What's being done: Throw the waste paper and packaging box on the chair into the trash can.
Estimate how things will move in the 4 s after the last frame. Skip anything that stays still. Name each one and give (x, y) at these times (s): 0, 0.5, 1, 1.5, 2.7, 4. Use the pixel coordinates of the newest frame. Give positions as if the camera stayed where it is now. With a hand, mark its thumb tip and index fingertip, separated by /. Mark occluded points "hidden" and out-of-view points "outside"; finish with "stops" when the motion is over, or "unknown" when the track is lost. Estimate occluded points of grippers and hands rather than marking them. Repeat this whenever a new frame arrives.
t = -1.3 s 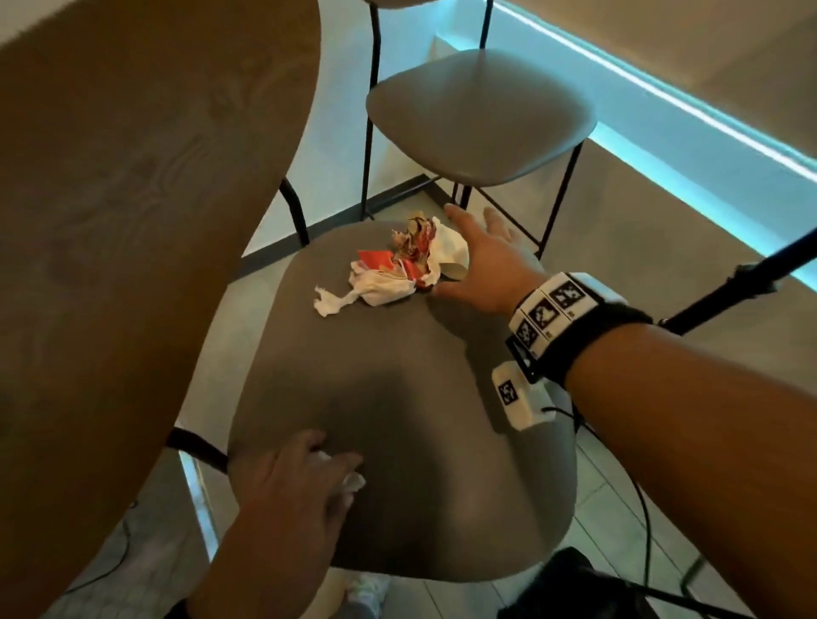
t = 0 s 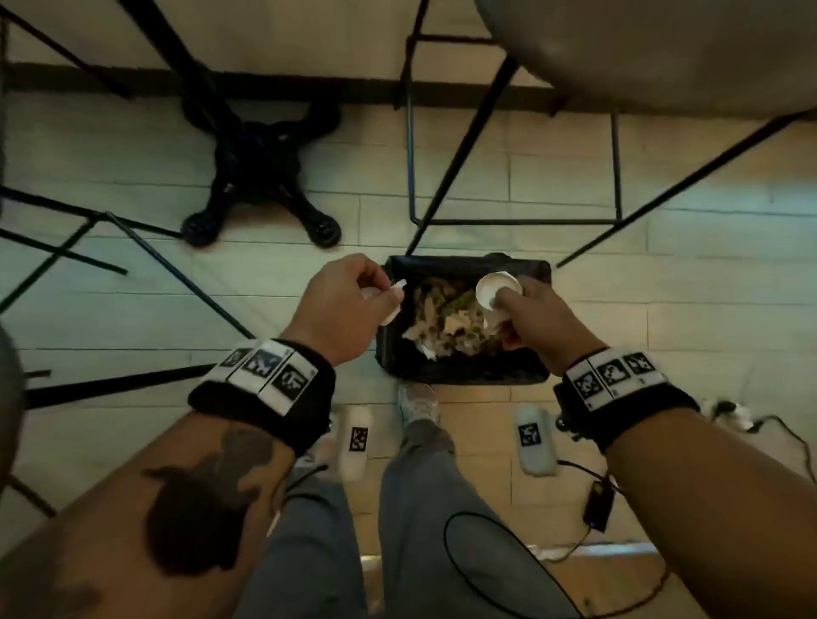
small crumpled white tissue: (391, 301) (451, 333) (438, 341) hidden hidden hidden
small white paper cup: (497, 295) (508, 330) (493, 339) hidden hidden hidden
crumpled white paper with red packaging: outside outside outside outside outside (455, 316)
red-brown wrapper with twisted white paper strip: outside outside outside outside outside (504, 329)
left hand: (402, 287)/(388, 293) (463, 321)/(450, 317) (449, 342)/(410, 304) outside outside (477, 333)/(463, 314)
right hand: (493, 297)/(489, 298) (505, 325)/(504, 330) (480, 348)/(483, 350) (3, 320)/(38, 304) outside (500, 333)/(504, 318)

